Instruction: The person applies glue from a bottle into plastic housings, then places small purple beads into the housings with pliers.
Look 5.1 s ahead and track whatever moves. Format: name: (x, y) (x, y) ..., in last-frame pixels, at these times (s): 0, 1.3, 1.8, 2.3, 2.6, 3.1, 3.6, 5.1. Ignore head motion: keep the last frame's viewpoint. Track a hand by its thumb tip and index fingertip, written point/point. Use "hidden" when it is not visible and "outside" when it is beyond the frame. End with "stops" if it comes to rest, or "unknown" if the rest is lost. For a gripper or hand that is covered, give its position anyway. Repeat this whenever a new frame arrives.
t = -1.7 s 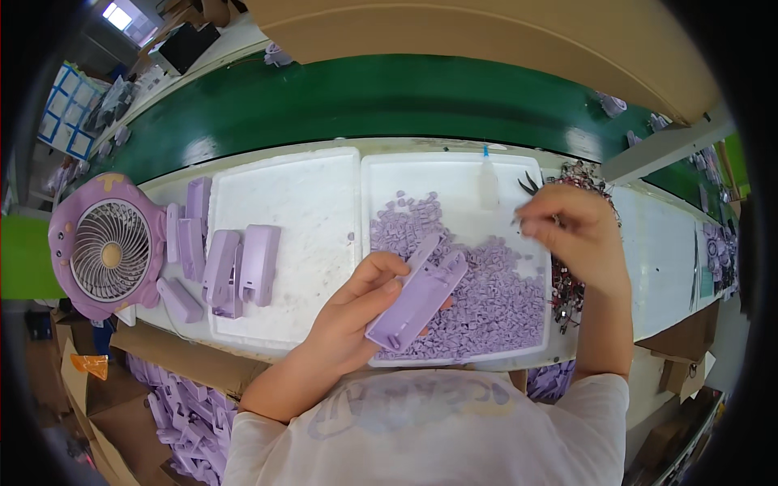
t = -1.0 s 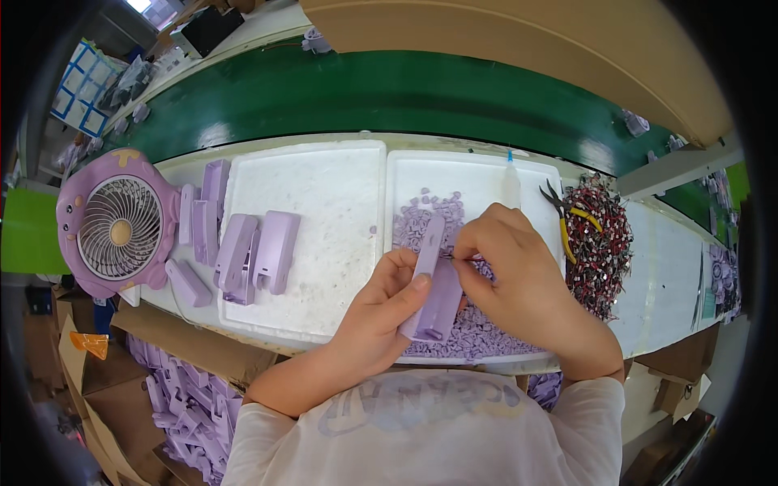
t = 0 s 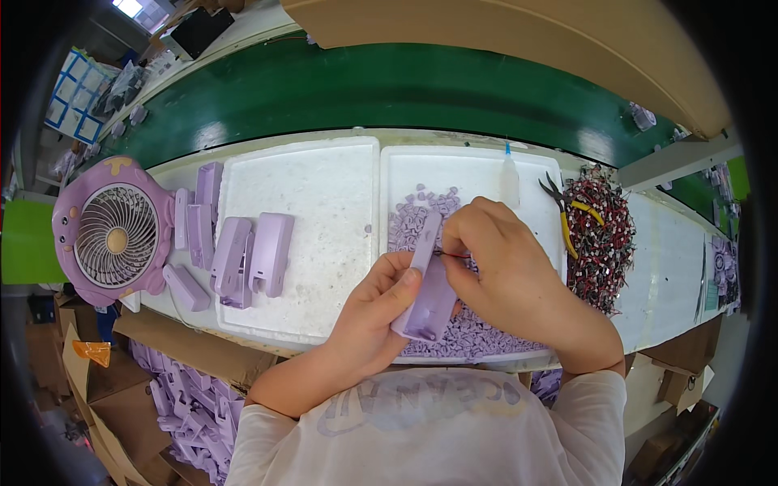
purple plastic housing: (427, 283) (436, 258) (457, 120) (524, 94) (598, 130) stops
purple plastic housing: (272, 253) (272, 253) (272, 253) (293, 239) (347, 252) (383, 248) (383, 245) (396, 345)
small switch with red wires: (441, 253) (439, 234) (438, 91) hidden hidden hidden hidden hidden
left hand: (410, 265)/(428, 261) (402, 242)/(440, 248) (357, 249)/(338, 218) (299, 262)/(272, 227) (346, 267)/(347, 217) (379, 263)/(414, 241) (365, 250)/(420, 235) (439, 345)/(421, 295)
right hand: (458, 261)/(461, 248) (478, 243)/(464, 197) (486, 178)/(486, 164) (510, 132)/(506, 123) (465, 203)/(458, 191) (454, 224)/(458, 214) (453, 270)/(451, 256) (453, 299)/(462, 286)

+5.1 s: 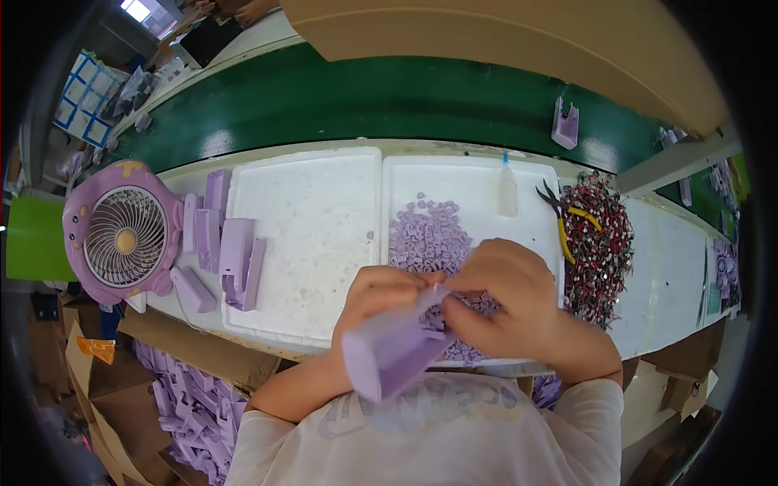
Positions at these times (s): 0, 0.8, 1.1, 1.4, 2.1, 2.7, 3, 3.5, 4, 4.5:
purple plastic housing: (395, 344) (398, 259) (400, 262) (401, 266) (400, 267) (346, 253) (352, 267) (355, 269) (376, 286) (375, 283)
glue bottle with blue tip: (507, 190) (513, 199) (523, 286) (511, 291) (512, 296) (529, 174) (527, 179) (524, 186) stops
left hand: (437, 346)/(419, 296) (390, 270)/(411, 273) (393, 276)/(415, 277) (394, 278)/(417, 274) (396, 284)/(419, 269) (368, 294)/(370, 248) (345, 322)/(347, 215) (287, 248)/(337, 220) (359, 284)/(387, 243) (355, 280)/(392, 245)
right hand: (450, 300)/(458, 288) (517, 202)/(505, 185) (479, 299)/(485, 280) (455, 304)/(463, 294) (452, 310)/(462, 298) (529, 180)/(520, 162) (522, 206)/(512, 188) (456, 269)/(454, 260) (439, 272)/(437, 263) (447, 284)/(449, 274)

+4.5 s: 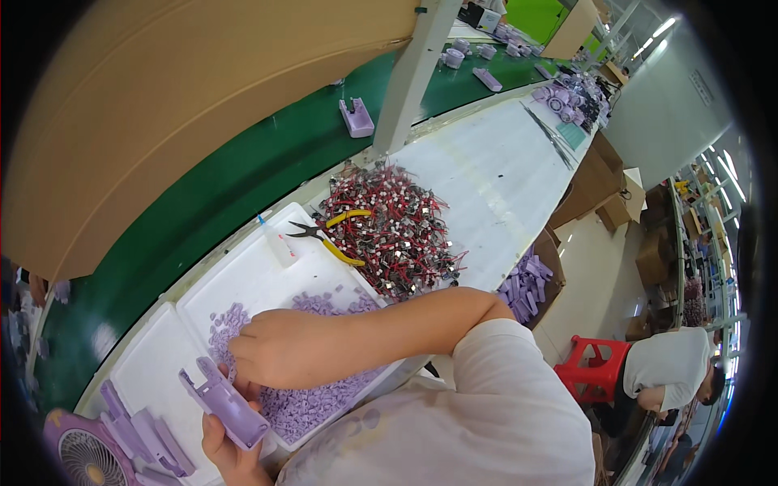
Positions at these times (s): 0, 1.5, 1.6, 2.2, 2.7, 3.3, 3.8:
purple plastic housing: (227, 406) (265, 391) (265, 390) (245, 401) (235, 406) (241, 414) (242, 414)
glue bottle with blue tip: (277, 245) (277, 245) (277, 245) (277, 245) (276, 278) (280, 370) hidden
left hand: (208, 416)/(222, 368) (307, 410)/(246, 362) (307, 410)/(244, 361) (252, 415)/(231, 367) (221, 410)/(233, 370) (229, 420)/(237, 374) (231, 422)/(236, 373)
right hand: (265, 375)/(260, 366) (261, 384)/(252, 371) (260, 382)/(251, 368) (275, 278)/(267, 275) (272, 285)/(257, 275) (260, 392)/(242, 377) unknown

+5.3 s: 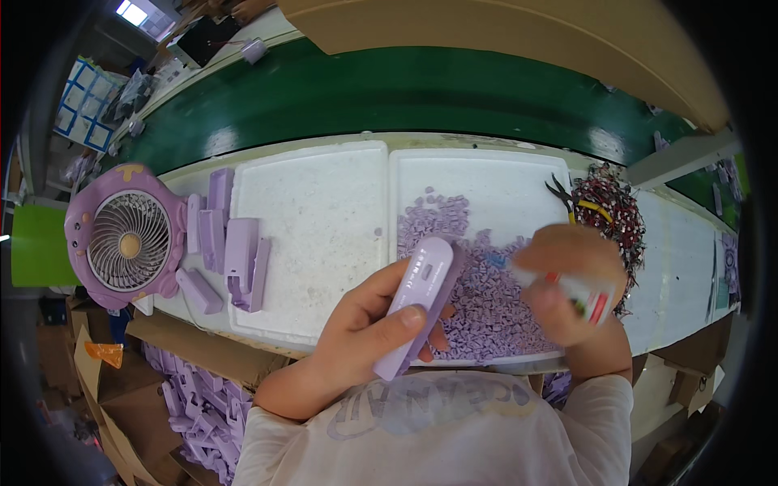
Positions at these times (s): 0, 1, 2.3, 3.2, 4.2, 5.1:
purple plastic housing: (421, 306) (447, 296) (417, 299) (437, 299) (440, 302) (483, 135)
glue bottle with blue tip: (565, 289) (477, 191) stops
small switch with red wires: hidden hidden (520, 311) (473, 295) (465, 272) hidden
left hand: (417, 310)/(432, 260) (404, 289)/(428, 265) (407, 268)/(462, 277) (428, 271)/(465, 287) (425, 262)/(462, 277) (341, 263)/(338, 234)
right hand: (514, 277)/(515, 255) (607, 220)/(611, 212) (494, 305)/(483, 298) (466, 280)/(466, 274) (466, 269)/(465, 261) (532, 172)/(536, 164)

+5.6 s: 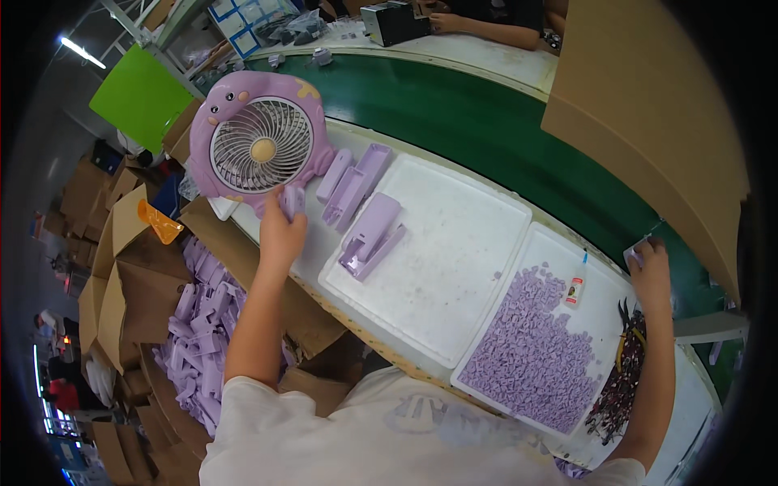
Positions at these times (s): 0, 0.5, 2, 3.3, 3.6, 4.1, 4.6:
purple plastic housing: (637, 253) (672, 278) stops
purple plastic housing: (292, 203) (337, 176) (412, 243) (507, 339) (514, 347) (520, 357) (526, 375)
purple plastic housing: (334, 174) hidden (435, 214) stops
purple plastic housing: (344, 198) (346, 198) (421, 246) (426, 253) stops
purple plastic housing: (371, 169) (371, 169) (461, 237) (469, 233) stops
left hand: (303, 218)/(289, 194) (342, 190)/(322, 165) (424, 260)/(411, 210) (511, 316)/(533, 316) (522, 333)/(540, 326) (526, 369)/(541, 332) (524, 397)/(553, 336)
right hand: (634, 260)/(638, 254) (520, 240)/(521, 224) (497, 244)/(496, 238) (549, 348)/(554, 336) (554, 354)/(561, 339) (551, 356)/(563, 345) (547, 362)/(562, 358)

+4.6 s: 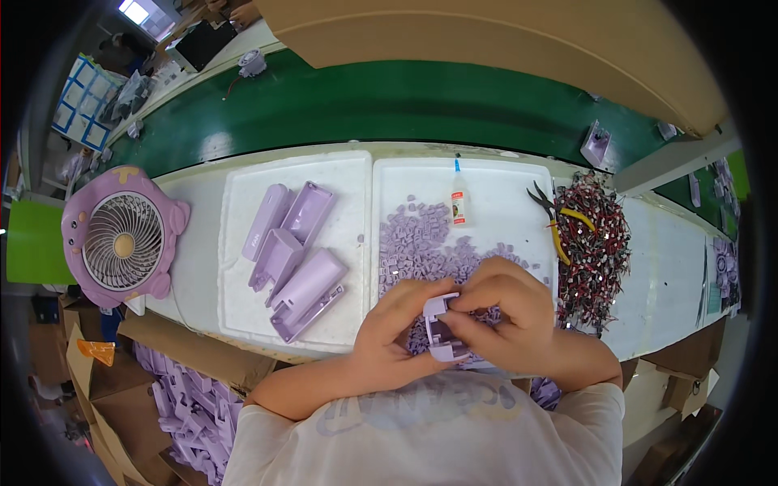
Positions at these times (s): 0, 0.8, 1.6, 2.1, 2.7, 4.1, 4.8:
glue bottle with blue tip: (458, 198) (458, 198) (540, 310) (536, 310) (535, 316) (516, 186) (516, 186)
purple plastic housing: (446, 328) (394, 306) (422, 323) (421, 326) (420, 327) (394, 306) (388, 297)
left hand: (453, 354)/(447, 278) (388, 305)/(412, 274) (420, 336)/(436, 275) (421, 339)/(436, 278) (418, 338)/(434, 277) (401, 329)/(417, 295) (387, 322)/(427, 266)
right hand: (449, 314)/(462, 305) (491, 218)/(475, 207) (495, 318)/(501, 289) (491, 318)/(496, 290) (491, 322)/(497, 293) (455, 230)/(447, 213) (458, 271)/(457, 261)

